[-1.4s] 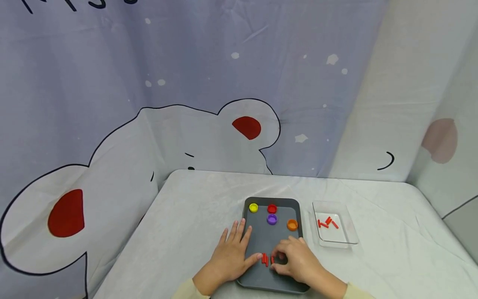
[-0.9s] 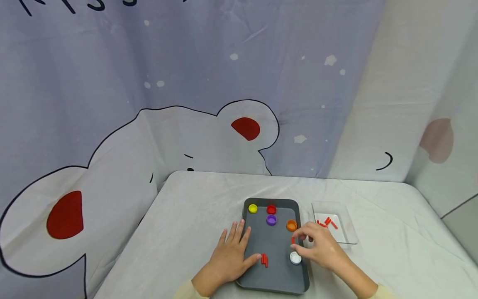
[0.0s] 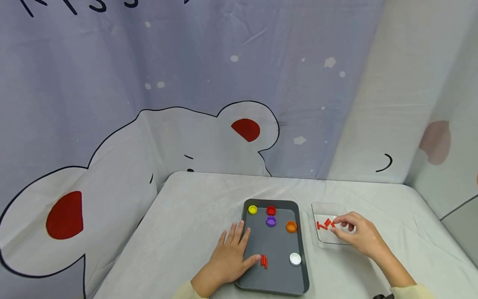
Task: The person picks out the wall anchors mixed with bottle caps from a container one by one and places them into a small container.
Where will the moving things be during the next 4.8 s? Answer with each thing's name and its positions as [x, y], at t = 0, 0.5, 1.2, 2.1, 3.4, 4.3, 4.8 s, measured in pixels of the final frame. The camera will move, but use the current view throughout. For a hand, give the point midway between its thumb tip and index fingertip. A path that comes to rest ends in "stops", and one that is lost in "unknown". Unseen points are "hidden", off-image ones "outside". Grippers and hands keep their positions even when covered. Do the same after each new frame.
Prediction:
red wall anchor: [333, 225] [322, 237] stops
red wall anchor: [266, 264] [266, 264] [266, 264] [266, 264] [266, 261] [275, 248] [297, 236]
right hand: [328, 226] [330, 222] [297, 235] [267, 255] [261, 260] [271, 248] [293, 237]

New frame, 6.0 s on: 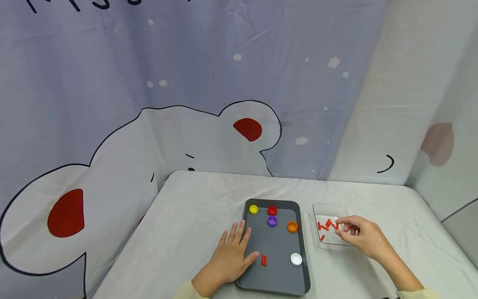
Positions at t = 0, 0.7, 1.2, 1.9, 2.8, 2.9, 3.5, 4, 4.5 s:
red wall anchor: [265, 261] [265, 261] [265, 261] [265, 261] [265, 261] [265, 261] [266, 259] [280, 249] [302, 238]
right hand: [332, 227] [321, 229] [288, 243] [265, 255] [260, 261] [260, 261] [263, 260] [277, 250] [299, 239]

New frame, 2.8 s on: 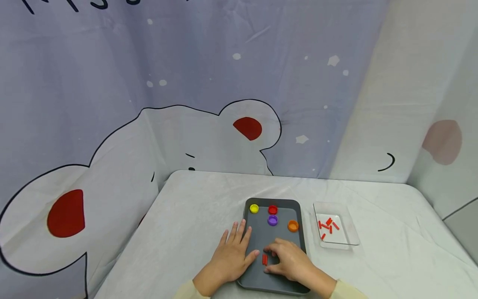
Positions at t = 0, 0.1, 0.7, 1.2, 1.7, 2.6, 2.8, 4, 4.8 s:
red wall anchor: [266, 260] [266, 260] [267, 258] [281, 248] [303, 237] [338, 227] [339, 225] hidden [328, 238]
right hand: [261, 260] [261, 260] [264, 259] [278, 249] [300, 238] [333, 226] [334, 225] [289, 238] [262, 254]

